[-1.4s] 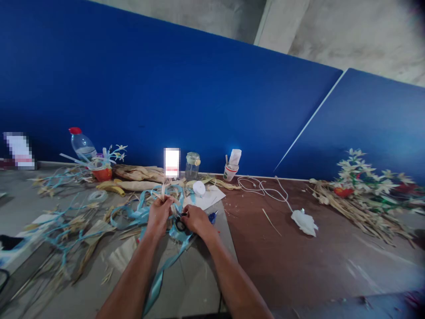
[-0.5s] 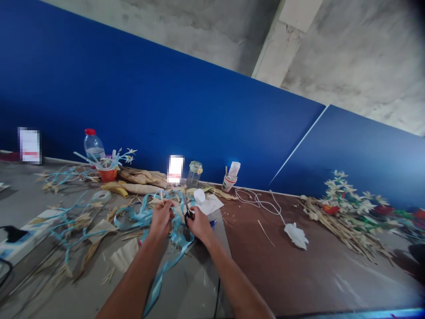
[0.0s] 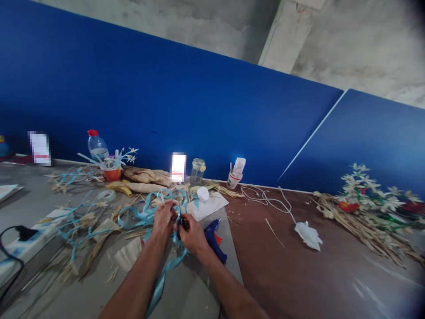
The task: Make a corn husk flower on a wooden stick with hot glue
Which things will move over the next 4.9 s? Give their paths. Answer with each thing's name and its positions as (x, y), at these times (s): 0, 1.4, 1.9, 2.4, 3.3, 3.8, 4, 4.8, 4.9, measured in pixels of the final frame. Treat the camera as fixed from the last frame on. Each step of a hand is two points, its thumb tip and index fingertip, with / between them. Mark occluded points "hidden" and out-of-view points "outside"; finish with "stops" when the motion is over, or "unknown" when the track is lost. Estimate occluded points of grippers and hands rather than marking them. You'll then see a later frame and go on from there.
black-handled scissors: (182, 220) (188, 216) (185, 217) (186, 216) (186, 216) (192, 218) (192, 217) (185, 226) (185, 226)
corn husk flower on stick: (163, 198) (168, 197) (168, 197) (169, 196) (168, 196) (166, 192) (162, 196) (179, 193) (181, 194)
corn husk petal: hidden hidden hidden hidden hidden (183, 199) (180, 203) (189, 205) (191, 206)
left hand: (175, 200)/(174, 203) (182, 198)/(178, 203) (181, 198)/(178, 202) (182, 199)/(179, 201) (182, 198)/(179, 202) (178, 196)/(176, 199) (177, 198)/(177, 200) (189, 202)/(184, 203) (191, 202)/(186, 203)
right hand: (177, 226)/(178, 218) (184, 219)/(183, 213) (182, 223)/(181, 216) (183, 221)/(181, 218) (185, 221)/(182, 217) (188, 216)/(190, 215) (189, 218)/(191, 216) (191, 209)/(189, 217) (196, 201)/(192, 208)

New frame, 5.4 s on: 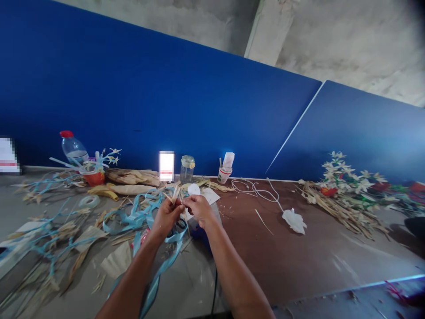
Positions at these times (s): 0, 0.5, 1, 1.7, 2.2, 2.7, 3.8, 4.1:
corn husk flower on stick: (175, 194) (175, 191) (187, 194) (190, 201) (189, 200) (190, 201) (167, 192) (164, 191)
corn husk petal: (186, 212) (189, 204) (192, 206) (195, 206) (194, 206) (193, 206) (184, 206) hidden
left hand: (185, 205)/(181, 204) (178, 199)/(179, 199) (187, 205)/(184, 205) (192, 209)/(191, 206) (191, 208)/(190, 206) (193, 210)/(191, 210) (170, 199)/(166, 198) (167, 199)/(164, 198)
right hand: (184, 199)/(185, 205) (194, 198)/(194, 205) (199, 198)/(196, 203) (201, 199)/(198, 202) (201, 199)/(198, 203) (200, 200)/(197, 203) (189, 206)/(188, 207) (199, 233)/(203, 223)

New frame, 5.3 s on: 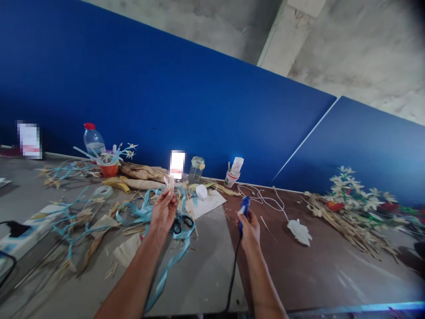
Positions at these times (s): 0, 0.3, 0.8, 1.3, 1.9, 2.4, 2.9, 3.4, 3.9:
blue hot glue gun: (244, 211) (216, 206) (199, 207) (200, 206) stops
corn husk flower on stick: (170, 185) (175, 186) (179, 187) (182, 186) stops
left hand: (175, 193)/(171, 192) (178, 194)/(174, 193) (184, 194)/(180, 194) (186, 195)/(183, 194) stops
right hand: (238, 212)/(240, 209) (213, 216)/(208, 211) (195, 219)/(191, 219) (196, 217)/(192, 216) stops

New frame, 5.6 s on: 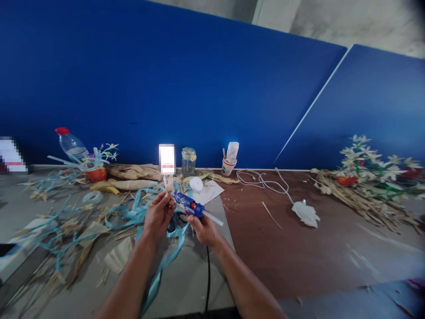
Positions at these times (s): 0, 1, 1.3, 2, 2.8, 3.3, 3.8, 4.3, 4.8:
blue hot glue gun: (191, 206) (193, 206) (191, 206) (194, 204) (192, 207) (195, 205) (199, 220) (196, 231) (196, 231)
corn husk flower on stick: (169, 184) (169, 185) (170, 185) (171, 184) (170, 185) (168, 185) (165, 185) (156, 181) (166, 185)
corn husk petal: hidden hidden hidden hidden hidden (185, 204) (181, 197) (177, 189) (173, 182)
left hand: (171, 195)/(169, 194) (171, 195)/(169, 195) (171, 195)/(170, 196) (173, 196)/(171, 196) (171, 195)/(168, 194) (169, 195)/(166, 194) (167, 195)/(164, 193) (157, 193)/(155, 192) (167, 197)/(165, 195)
right hand: (188, 216)/(184, 214) (190, 217)/(186, 216) (188, 217)/(186, 217) (192, 215)/(186, 212) (190, 217)/(184, 216) (192, 215)/(193, 212) (205, 224)/(206, 218) (203, 210)/(199, 209) (172, 194)/(171, 194)

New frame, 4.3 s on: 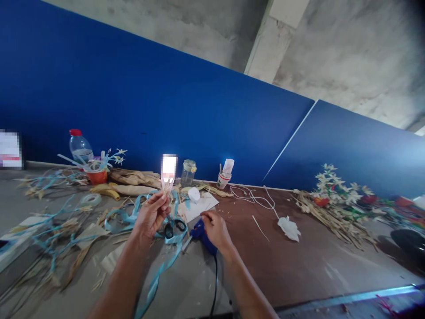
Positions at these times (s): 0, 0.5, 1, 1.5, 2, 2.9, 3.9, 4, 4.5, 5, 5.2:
corn husk flower on stick: (167, 186) (175, 191) (181, 191) (182, 189) (181, 189) (194, 183) (183, 195) (183, 196) (187, 204) stops
left hand: (167, 197)/(165, 196) (176, 201)/(174, 199) (182, 200)/(181, 197) (178, 200)/(178, 196) (178, 199)/(179, 198) (195, 196)/(194, 193) (186, 205)/(182, 208) (185, 205)/(180, 210) (186, 208)/(183, 212) (186, 209)/(184, 212) (184, 207)/(181, 210)
right hand: (204, 216)/(200, 216) (179, 199)/(178, 199) (181, 201)/(180, 202) (183, 200)/(180, 201) (185, 199)/(183, 199) (196, 192)/(193, 193) (185, 205)/(186, 210) (187, 205)/(186, 208) (190, 202)/(192, 208) (189, 206)/(191, 209) (192, 201)/(193, 208)

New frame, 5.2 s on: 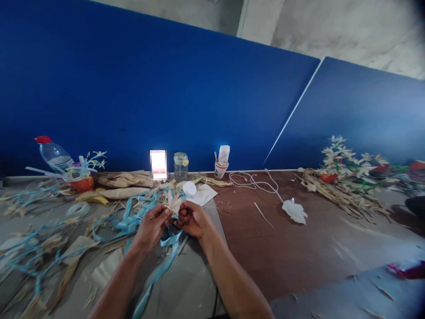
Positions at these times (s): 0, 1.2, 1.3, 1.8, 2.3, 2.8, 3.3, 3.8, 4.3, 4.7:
corn husk flower on stick: (174, 205) (177, 204) (177, 204) (175, 205) (177, 208) (179, 208) (180, 208) (180, 213) (178, 209) (169, 205)
left hand: (171, 210)/(170, 211) (177, 214)/(174, 218) (178, 214)/(174, 218) (174, 215)/(172, 217) (177, 217)/(176, 220) (178, 218)/(175, 222) (175, 220)/(176, 221) (178, 226)/(177, 228) (175, 220)/(176, 223) (166, 214)/(167, 213)
right hand: (183, 200)/(183, 207) (180, 213)/(183, 212) (181, 213)/(184, 212) (182, 207)/(184, 210) (183, 207)/(186, 210) (193, 198)/(191, 200) (184, 205)/(185, 207) (181, 210)/(183, 211) (187, 200)/(185, 206) (181, 204)/(179, 212)

